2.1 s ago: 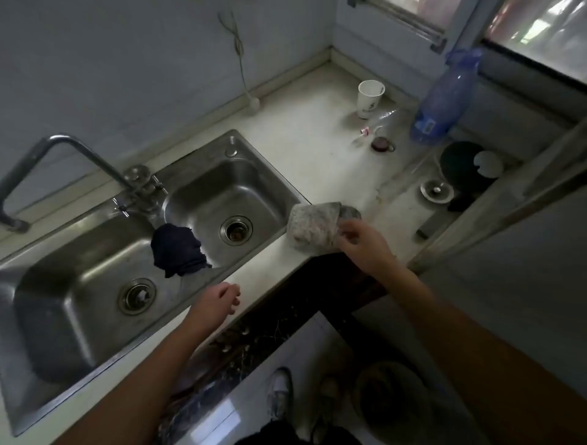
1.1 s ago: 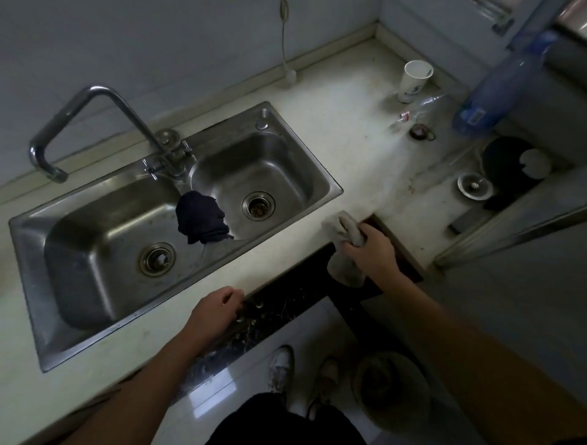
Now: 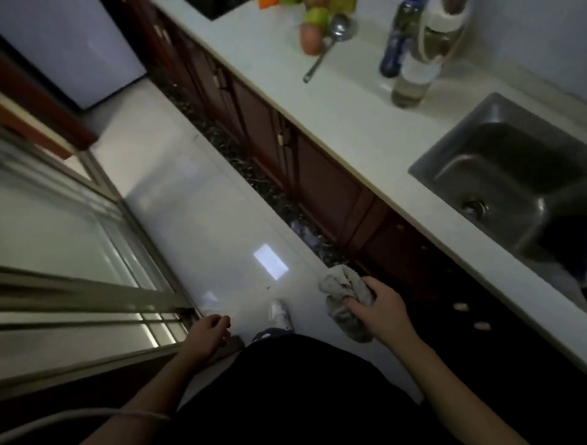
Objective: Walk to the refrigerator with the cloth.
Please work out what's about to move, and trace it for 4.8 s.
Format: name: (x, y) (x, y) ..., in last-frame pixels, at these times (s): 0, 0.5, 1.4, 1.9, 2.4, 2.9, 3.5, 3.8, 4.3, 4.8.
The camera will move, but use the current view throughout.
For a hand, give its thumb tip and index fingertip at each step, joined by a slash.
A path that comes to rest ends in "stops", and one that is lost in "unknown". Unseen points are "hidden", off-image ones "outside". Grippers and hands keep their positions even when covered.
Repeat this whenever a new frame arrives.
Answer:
grey cleaning cloth: (348, 301) (245, 222) (149, 100) (115, 52) (82, 9) outside outside outside outside outside
left hand: (226, 320)/(229, 334) (168, 272)/(175, 278) (107, 213)/(115, 212) (57, 115)/(66, 119) (40, 94)/(47, 94) (7, 45)/(14, 50) outside outside outside outside
right hand: (342, 299)/(347, 292) (248, 224)/(250, 216) (150, 102)/(152, 98) (117, 53)/(121, 52) (84, 13)/(87, 10) outside outside outside outside outside

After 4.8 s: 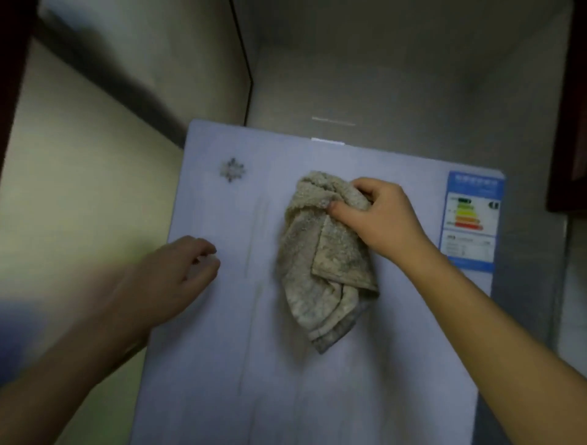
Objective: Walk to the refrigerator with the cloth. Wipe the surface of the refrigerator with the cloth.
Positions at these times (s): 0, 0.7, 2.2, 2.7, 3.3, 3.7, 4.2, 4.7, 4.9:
grey cleaning cloth: (326, 257) (304, 229) (283, 237) (287, 264) (272, 272) (240, 278) (242, 281) (260, 292) (284, 289)
left hand: (219, 262)/(217, 256) (219, 254)/(216, 239) (207, 278)/(207, 250) (208, 279)/(207, 249) (204, 288)/(202, 255) stops
right hand: (326, 201)/(337, 204) (315, 185)/(324, 164) (277, 225)/(293, 182) (290, 248)/(315, 217) (272, 252)/(290, 213) (238, 259)/(248, 219) (244, 265)/(250, 223) (264, 274)/(263, 236) (287, 268)/(288, 231)

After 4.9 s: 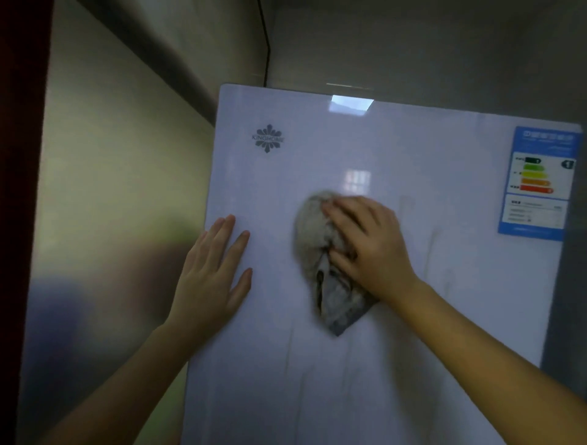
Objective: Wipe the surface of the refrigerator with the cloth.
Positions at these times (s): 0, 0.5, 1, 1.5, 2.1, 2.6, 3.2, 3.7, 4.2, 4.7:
grey cleaning cloth: (329, 261) (367, 290) (368, 291) (387, 296) (434, 282) (476, 301) (497, 313) (435, 374) (377, 414) (318, 402)
left hand: (246, 266)/(241, 229) (252, 262)/(243, 227) (277, 243)/(266, 208) (277, 244)/(266, 207) (277, 245)/(266, 208) (301, 258)/(289, 221) (299, 268)/(286, 234) (254, 318)/(245, 287) (245, 321)/(235, 287) (246, 322)/(237, 287)
right hand: (332, 240)/(332, 200) (365, 272)/(365, 235) (367, 270)/(369, 233) (386, 277)/(388, 238) (432, 263)/(445, 221) (475, 285)/(494, 243) (494, 295)/(511, 254) (426, 353)/(424, 317) (370, 385)/(351, 361) (320, 374)/(307, 347)

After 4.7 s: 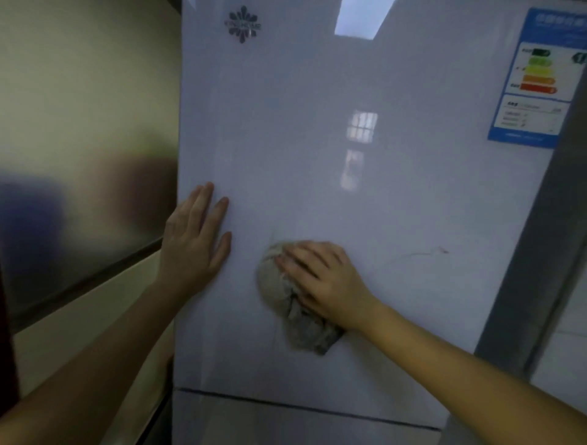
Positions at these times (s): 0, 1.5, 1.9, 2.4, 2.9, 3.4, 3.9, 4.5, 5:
grey cleaning cloth: (293, 296) (272, 278) (290, 237) (290, 300) (268, 322) (275, 263) (323, 281) (382, 316) (393, 360)
left hand: (227, 229)/(218, 196) (215, 239)/(208, 209) (217, 241)/(209, 209) (219, 248)/(209, 214) (220, 248)/(208, 214) (221, 251)/(208, 216) (227, 250)/(215, 217) (272, 257)/(265, 228) (271, 258)/(262, 229)
right hand: (296, 274)/(286, 251) (276, 263)/(264, 230) (293, 220)/(291, 180) (290, 283)/(281, 254) (268, 303)/(257, 282) (279, 248)/(277, 213) (328, 267)/(332, 232) (385, 302)/(384, 272) (390, 343)/(378, 322)

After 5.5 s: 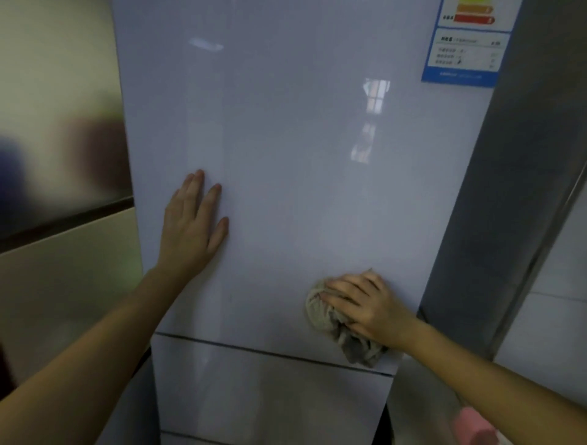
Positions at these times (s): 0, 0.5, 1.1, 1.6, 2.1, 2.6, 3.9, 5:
grey cleaning cloth: (340, 319) (289, 265) (232, 258) (238, 312) (269, 304) (346, 314) (255, 275) (228, 323)
left hand: (222, 215)/(211, 185) (189, 242)/(179, 216) (181, 250)/(177, 221) (182, 251)/(180, 224) (198, 248)/(192, 219) (256, 266)/(249, 236) (203, 283)/(200, 257) (177, 309)/(173, 285)
right hand: (340, 305)/(324, 288) (295, 253)/(291, 222) (238, 244)/(236, 220) (245, 293)/(233, 279) (273, 289)/(264, 268) (347, 300)/(345, 272) (262, 251)/(255, 237) (222, 307)/(215, 286)

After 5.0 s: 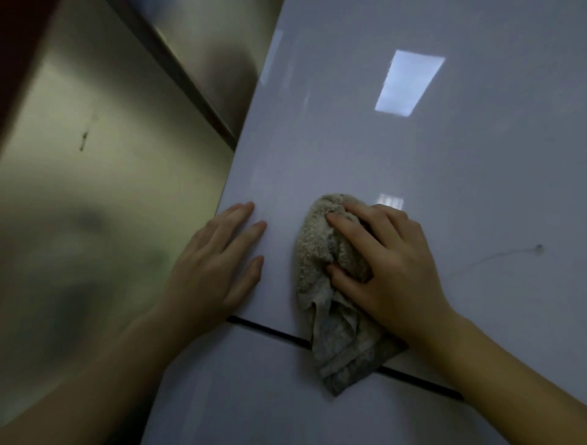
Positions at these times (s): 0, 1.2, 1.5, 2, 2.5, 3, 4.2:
grey cleaning cloth: (339, 289) (294, 260) (313, 336) (433, 390) (544, 429) (582, 444) (482, 250)
left hand: (257, 254)/(257, 221) (215, 333)/(215, 291) (248, 308)/(248, 264) (328, 313)/(320, 266) (329, 313)/(322, 264) (334, 312)/(324, 263) (340, 181)/(332, 147)
right hand: (333, 259)/(337, 213) (293, 234)/(293, 187) (305, 300)/(294, 252) (432, 349)/(439, 300) (559, 392)/(585, 346) outside (475, 213)/(493, 167)

